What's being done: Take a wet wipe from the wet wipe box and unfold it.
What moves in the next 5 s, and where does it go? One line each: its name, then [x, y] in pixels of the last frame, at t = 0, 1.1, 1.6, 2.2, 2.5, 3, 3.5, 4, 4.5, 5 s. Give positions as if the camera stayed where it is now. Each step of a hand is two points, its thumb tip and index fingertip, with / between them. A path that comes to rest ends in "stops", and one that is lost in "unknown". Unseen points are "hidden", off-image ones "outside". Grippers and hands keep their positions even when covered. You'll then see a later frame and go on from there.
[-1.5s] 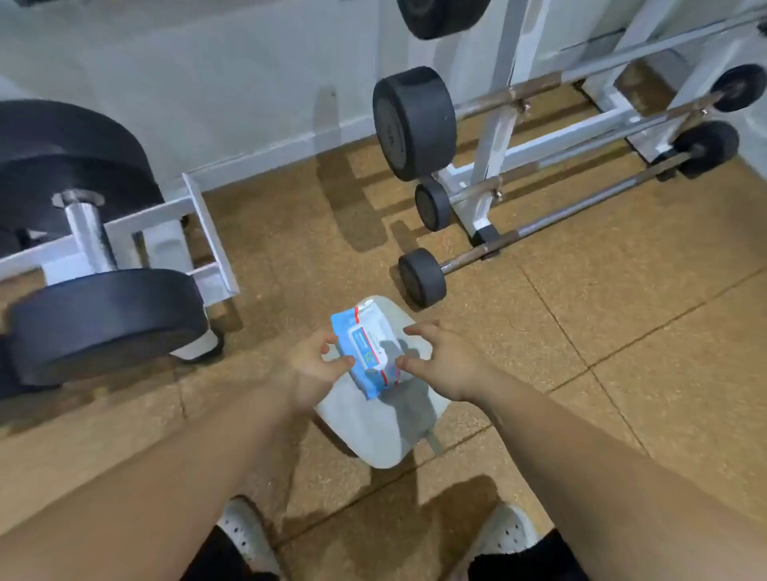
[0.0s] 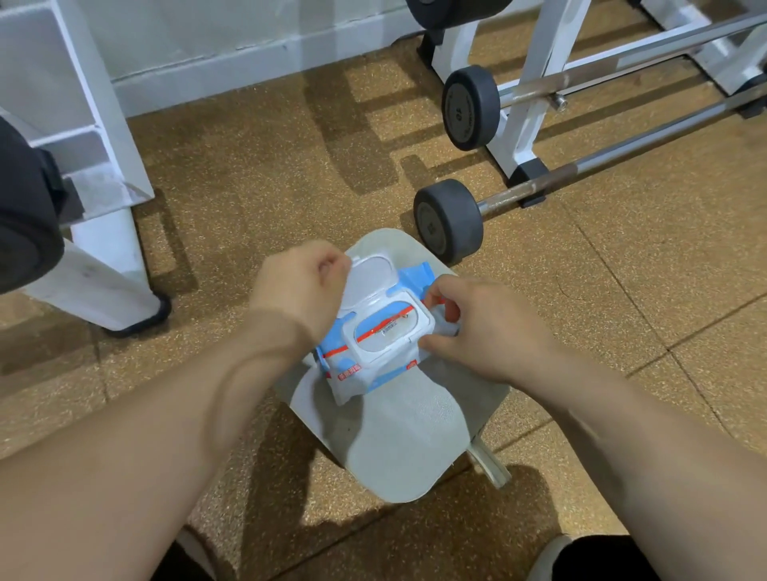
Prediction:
blue and white wet wipe pack: [375, 332] [369, 337] [369, 340] [371, 339] [373, 329] [372, 327] [372, 330] [379, 332] [396, 323] [406, 322]
white wet wipe: hidden hidden hidden hidden hidden [382, 321] [381, 307] [409, 253] [477, 241] [473, 255]
left hand: [345, 260]/[336, 283] [346, 301]/[319, 293] [376, 349]/[338, 290] [371, 342]/[333, 295] [370, 333]/[339, 285] [362, 321]/[343, 283] [364, 321]/[346, 282] [366, 321]/[347, 283] [390, 334]/[404, 286] [403, 337]/[402, 318]
right hand: [419, 337]/[427, 305] [381, 339]/[386, 324] [389, 343]/[384, 327] [384, 322]/[390, 326] [398, 313]/[410, 325] [390, 307]/[392, 305] [397, 283]/[403, 295] [446, 224]/[442, 243] [511, 208]/[493, 214] [495, 223]/[485, 222]

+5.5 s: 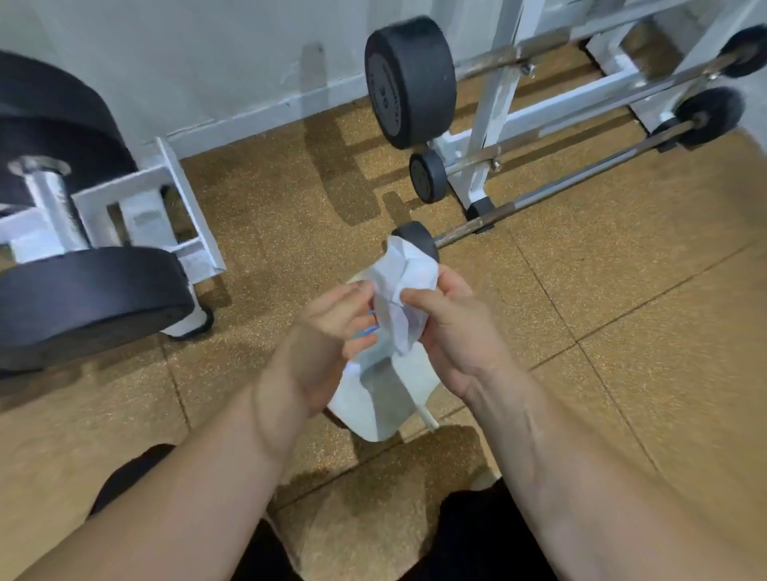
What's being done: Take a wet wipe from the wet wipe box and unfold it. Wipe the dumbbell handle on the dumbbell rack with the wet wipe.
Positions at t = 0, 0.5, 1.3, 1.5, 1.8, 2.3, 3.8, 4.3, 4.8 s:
white wet wipe: [401, 291] hidden hidden hidden hidden hidden outside outside outside

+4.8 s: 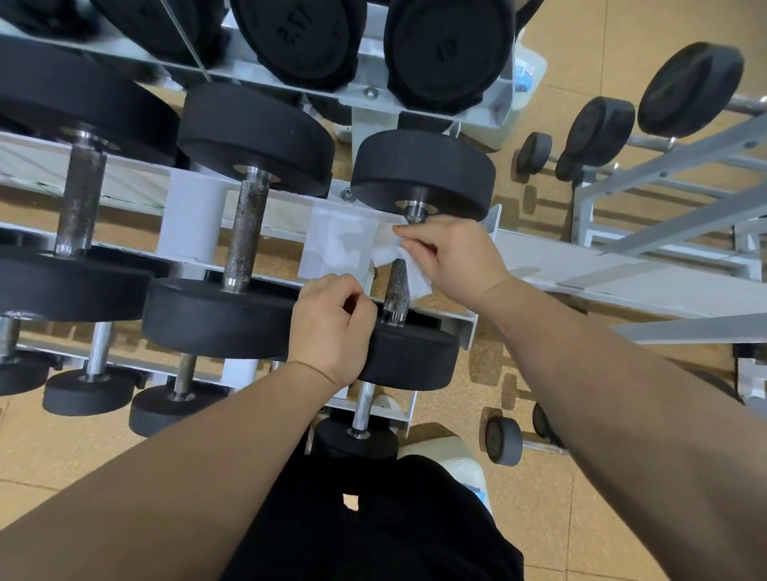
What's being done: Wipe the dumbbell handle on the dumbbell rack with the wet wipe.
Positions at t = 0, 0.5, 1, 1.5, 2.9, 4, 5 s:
white wet wipe: [399, 255] [405, 238] [387, 247] [387, 243] [396, 263] [394, 265] [383, 271]
right hand: [403, 240]/[398, 224] [410, 228]/[404, 230] [401, 250]/[392, 232] [404, 241]/[395, 231] [404, 281]/[387, 275] [399, 280]/[389, 270] [393, 269]/[383, 258]

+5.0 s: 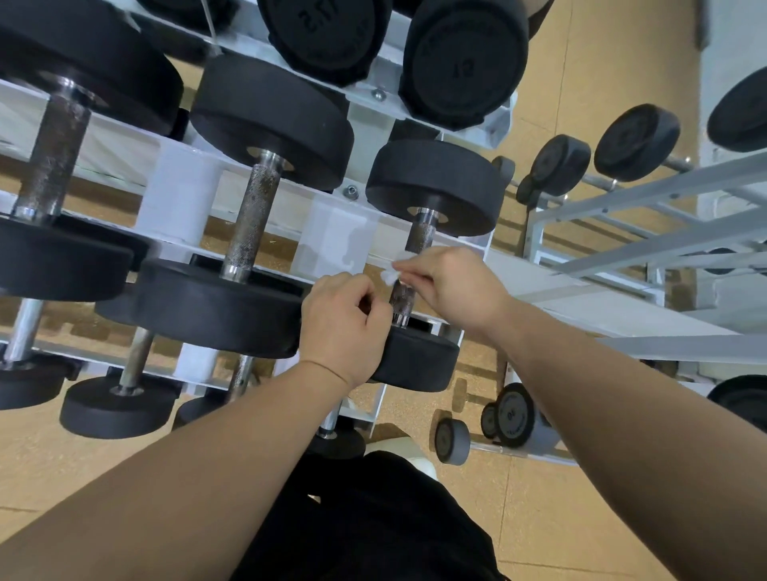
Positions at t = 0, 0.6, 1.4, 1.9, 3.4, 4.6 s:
white wet wipe: [392, 274] [414, 259] [390, 288] [411, 285] [420, 269] [419, 264]
left hand: [376, 295]/[372, 314] [399, 360]/[374, 329] [383, 370]/[376, 321] [385, 314]/[371, 328] [407, 280]/[376, 307] [399, 290]/[388, 318]
right hand: [403, 273]/[392, 261] [403, 237]/[402, 228] [406, 280]/[389, 269] [428, 279]/[415, 286] [423, 272]/[427, 268] [422, 264]/[429, 280]

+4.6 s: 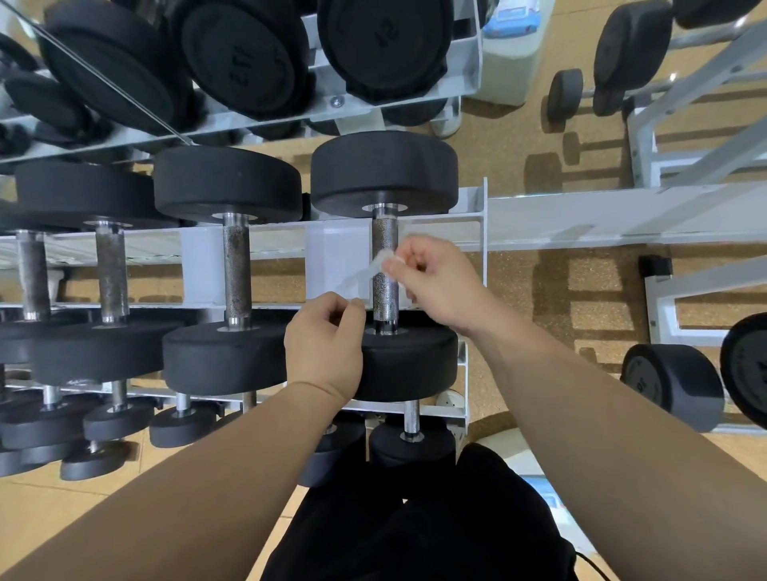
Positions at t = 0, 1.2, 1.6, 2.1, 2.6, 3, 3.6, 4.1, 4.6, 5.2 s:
white wet wipe: [383, 262] [387, 263] [386, 278] [387, 291] [391, 295] [391, 273] [374, 242] [368, 242] [358, 248] [369, 236]
left hand: [354, 301]/[351, 331] [353, 306]/[348, 328] [350, 305]/[352, 327] [357, 306]/[354, 328] [348, 308]/[349, 328] [350, 307]/[350, 329] [332, 290]/[342, 330] [314, 292]/[313, 336] [327, 315]/[342, 329] [377, 386]/[356, 350]
right hand: [387, 262]/[401, 276] [388, 255]/[405, 268] [383, 277]/[405, 284] [383, 288]/[410, 293] [389, 290]/[411, 299] [389, 273]/[407, 289] [379, 243]/[377, 235] [371, 255]/[366, 247] [349, 250]/[359, 247] [382, 236]/[368, 233]

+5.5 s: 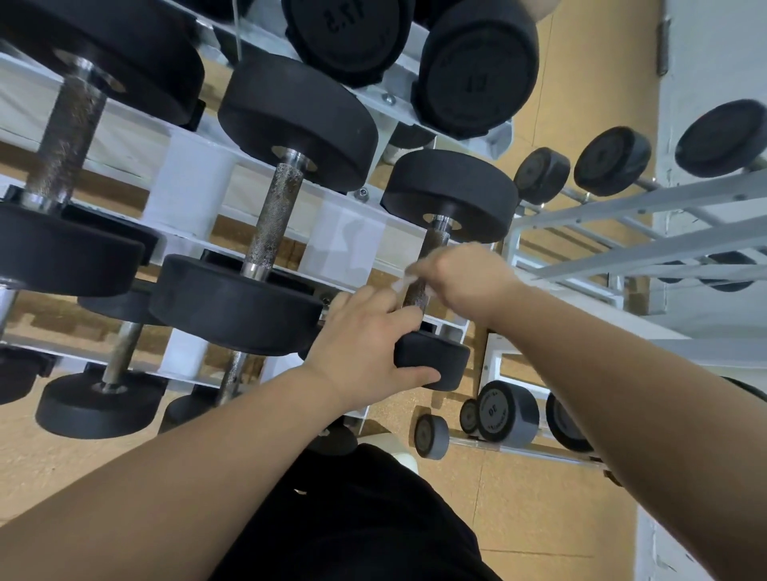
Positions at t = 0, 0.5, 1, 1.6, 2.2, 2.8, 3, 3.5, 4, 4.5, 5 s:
white wet wipe: [401, 284] [424, 244] [439, 281] [286, 244] [238, 218] [257, 211] [247, 221] [249, 218] [250, 214] [244, 216] [241, 218]
left hand: [437, 375]/[408, 337] [436, 375]/[409, 339] [433, 330]/[412, 311] [234, 217]/[251, 220] [208, 213]/[209, 191] [224, 236]/[205, 245] [227, 235]/[211, 242] [228, 207]/[228, 226] [214, 217]/[223, 246] [210, 213]/[208, 240] [210, 214]/[210, 238]
right hand: [438, 275]/[407, 269] [455, 253]/[417, 233] [435, 272]/[427, 254] [319, 247]/[302, 246] [276, 212]/[275, 200] [274, 200]/[293, 179] [258, 219]/[251, 195] [248, 234]/[259, 242] [257, 228]/[251, 226] [268, 245]/[242, 232] [260, 248]/[228, 231]

